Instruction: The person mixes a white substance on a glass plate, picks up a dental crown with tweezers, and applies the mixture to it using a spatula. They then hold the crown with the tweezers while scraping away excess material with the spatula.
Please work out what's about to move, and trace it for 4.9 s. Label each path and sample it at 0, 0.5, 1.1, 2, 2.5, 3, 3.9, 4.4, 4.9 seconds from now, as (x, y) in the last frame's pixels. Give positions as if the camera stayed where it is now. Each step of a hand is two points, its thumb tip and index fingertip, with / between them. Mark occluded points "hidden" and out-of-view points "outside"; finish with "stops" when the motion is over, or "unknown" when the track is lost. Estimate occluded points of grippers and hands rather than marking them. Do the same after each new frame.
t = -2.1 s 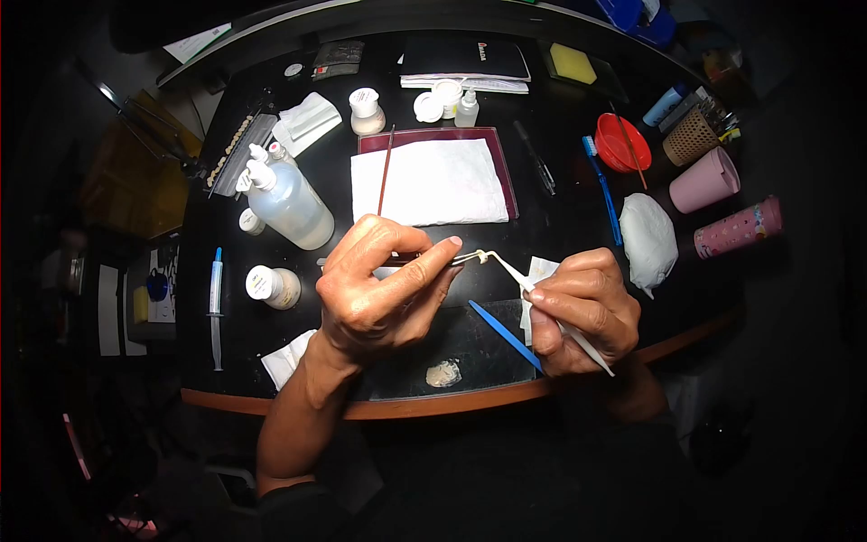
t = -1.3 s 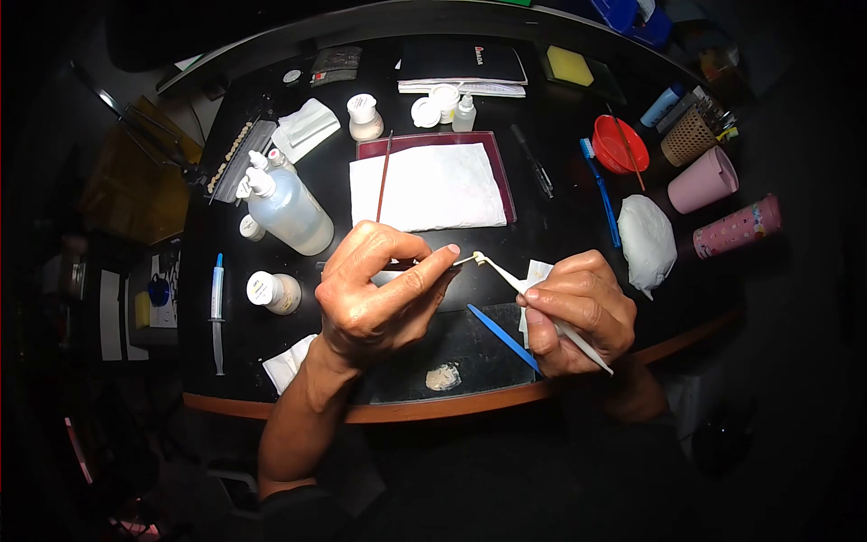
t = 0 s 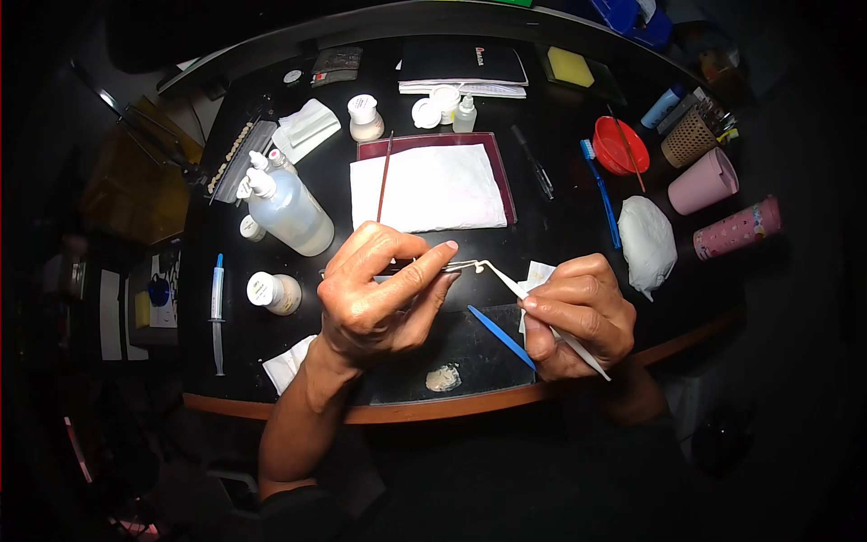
white angled dental spatula: (546, 314) (556, 316) (562, 311) (555, 307) (501, 382) (495, 389) (531, 310) stops
metal tweezers: (402, 268) (400, 265) (414, 275) (409, 289) (380, 282) (383, 285) (405, 300) stops
small dental crown: (478, 267) (476, 267) (426, 216) (426, 214) (398, 195) (404, 197) (461, 238) (465, 241) (466, 244)
left hand: (441, 271)/(454, 247) (442, 270)/(453, 244) (422, 238)/(443, 237) (420, 237)/(440, 255) (394, 217)/(420, 229) (399, 227)/(423, 233) (449, 262)/(465, 266) (451, 268)/(467, 272) (454, 271)/(468, 273)
right hand: (528, 309)/(525, 300) (542, 311)/(539, 302) (552, 308)/(547, 301) (542, 303)/(542, 296) (480, 377)/(473, 375) (477, 386)/(464, 380) (504, 313)/(516, 302) (504, 306)/(510, 296) (510, 304)/(517, 295)

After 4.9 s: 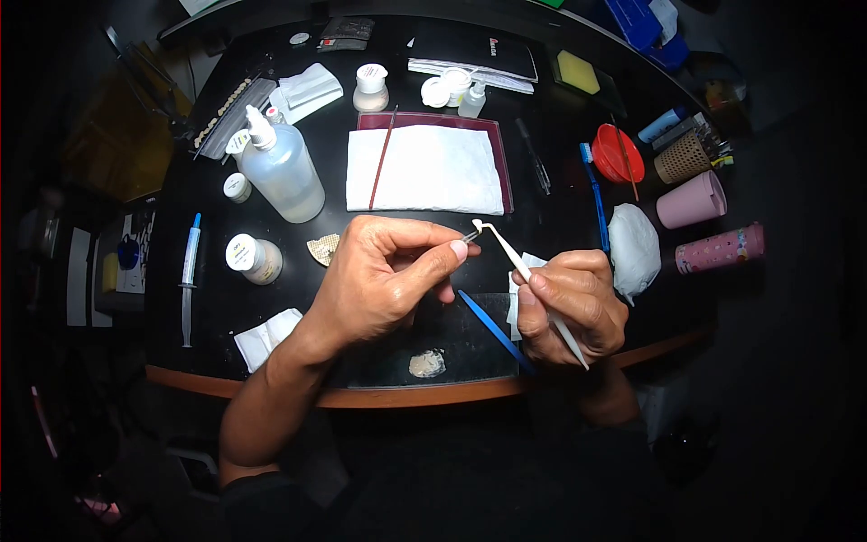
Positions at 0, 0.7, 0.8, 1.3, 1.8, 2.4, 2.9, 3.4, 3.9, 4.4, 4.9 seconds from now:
white angled dental spatula: (540, 293) (546, 295) (546, 295) (544, 292) (537, 295) (535, 296) (536, 295) (554, 298) (558, 299) (554, 297) (540, 295)
metal tweezers: (408, 278) (407, 277) (407, 277) (405, 275) (403, 273) (403, 274) (402, 275) (424, 275) (427, 275) (424, 277) (417, 280)
small dental crown: (477, 224) (480, 227) (480, 228) (477, 225) (475, 222) (474, 224) (473, 222) (461, 213) (455, 212) (456, 211) (472, 230)
right hand: (515, 291)/(529, 280) (520, 290)/(535, 279) (519, 290)/(535, 281) (521, 286)/(533, 278) (513, 291)/(527, 280) (509, 296)/(520, 283) (511, 294)/(522, 283) (533, 292)/(543, 285) (542, 293)/(549, 287) (535, 289)/(543, 284) (518, 290)/(528, 280)

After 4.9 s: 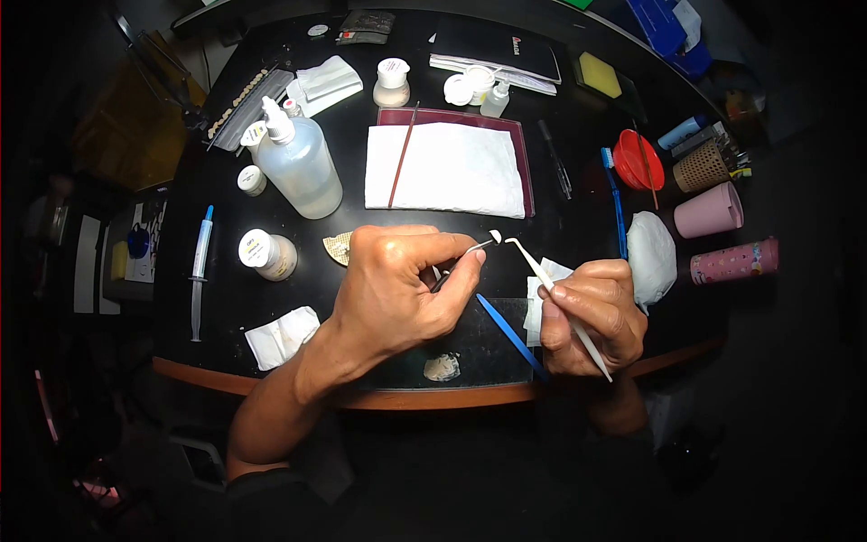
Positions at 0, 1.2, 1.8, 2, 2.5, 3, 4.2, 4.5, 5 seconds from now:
white angled dental spatula: (564, 306) (554, 306) (572, 310) (575, 311) (556, 313) (549, 313) (505, 380) (566, 324) (561, 303)
metal tweezers: (438, 285) (439, 285) (422, 278) (424, 274) (424, 317) (420, 318) (418, 304) (421, 294) (435, 294)
small dental crown: (496, 236) (496, 237) (481, 226) (477, 222) (464, 227) (458, 223) (454, 207) (467, 208) (493, 234)
left hand: (474, 256)/(474, 249) (475, 259)/(474, 255) (465, 248)/(464, 250) (463, 242)/(460, 242) (450, 250)/(444, 261) (447, 246)/(440, 264) (439, 233)/(434, 244) (468, 229)/(475, 252) (489, 252)/(496, 280)
right hand: (541, 299)/(553, 291) (530, 303)/(543, 292) (552, 303)/(561, 297) (556, 302)/(567, 297) (540, 305)/(540, 297) (536, 303)/(534, 295) (484, 378)/(477, 372) (553, 321)/(556, 312) (535, 298)/(549, 291)

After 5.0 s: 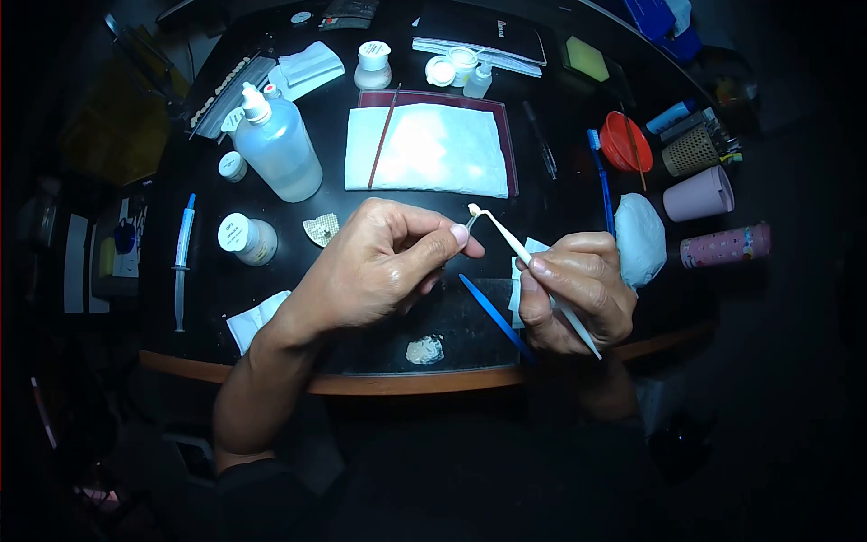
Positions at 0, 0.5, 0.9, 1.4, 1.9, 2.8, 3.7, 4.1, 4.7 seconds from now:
white angled dental spatula: (545, 279) (537, 277) (539, 275) (538, 277) (540, 280) (547, 287) (558, 287) (561, 293) (480, 366)
metal tweezers: (413, 272) (412, 270) (413, 271) (413, 270) (413, 270) (410, 279) (437, 256) (436, 257) (406, 241)
small dental crown: (473, 209) (473, 209) (475, 210) (474, 209) (474, 211) (482, 215) (469, 201) (478, 214) (451, 172)
left hand: (468, 227)/(478, 257) (470, 227)/(480, 257) (472, 228)/(479, 255) (468, 228)/(476, 257) (468, 228)/(476, 257) (473, 236)/(477, 252) (466, 226)/(478, 241) (465, 231)/(476, 250) (441, 203)/(456, 210)
right hand: (518, 275)/(532, 265) (515, 272)/(524, 261) (516, 265)/(526, 256) (516, 268)/(526, 260) (516, 274)/(524, 266) (522, 284)/(534, 274) (536, 279)/(548, 271) (542, 285)/(551, 275) (457, 364)/(458, 359)

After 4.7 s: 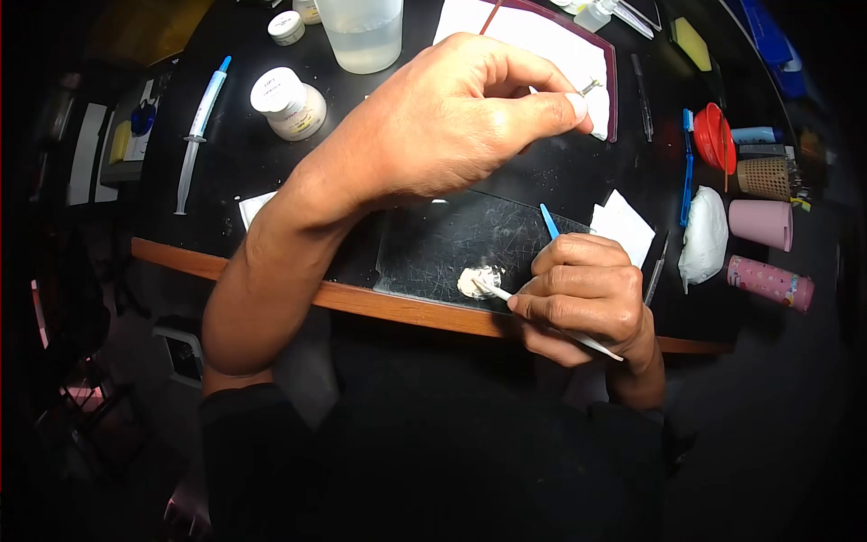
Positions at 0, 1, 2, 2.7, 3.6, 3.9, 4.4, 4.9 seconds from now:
white angled dental spatula: (549, 320) (683, 291) (673, 288) (678, 296) (674, 291) (671, 291) (559, 324) (548, 316)
metal tweezers: (515, 142) (524, 206) (525, 208) (522, 207) (522, 206) (524, 207) (521, 160) (520, 166)
small dental crown: (597, 81) (605, 194) (609, 192) (610, 190) (611, 192) (611, 190) (612, 131) (609, 137)
left hand: (583, 110)/(582, 128) (581, 209)/(592, 211) (586, 208)/(596, 213) (588, 208)/(592, 211) (589, 209)/(595, 209) (587, 203)/(592, 206) (580, 144)/(576, 155) (581, 152)/(575, 159)
right hand: (520, 310)/(528, 306) (652, 287)/(681, 283) (643, 273)/(670, 275) (644, 288)/(671, 284) (642, 282)/(667, 279) (645, 276)/(668, 278) (529, 313)/(537, 308) (528, 313)/(528, 304)

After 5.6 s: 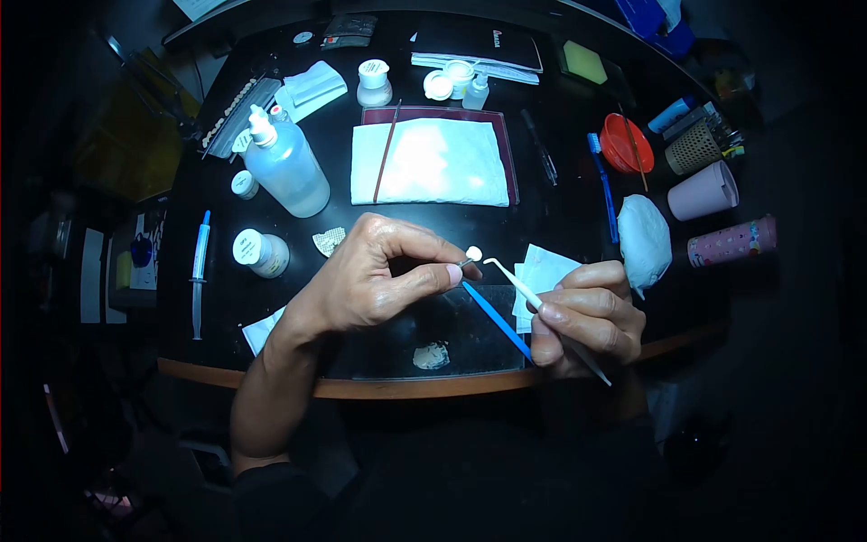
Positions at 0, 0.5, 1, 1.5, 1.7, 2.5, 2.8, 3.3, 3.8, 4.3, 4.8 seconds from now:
right hand: (525, 323)/(539, 312) (518, 321)/(528, 310) (524, 311)/(526, 306) stops

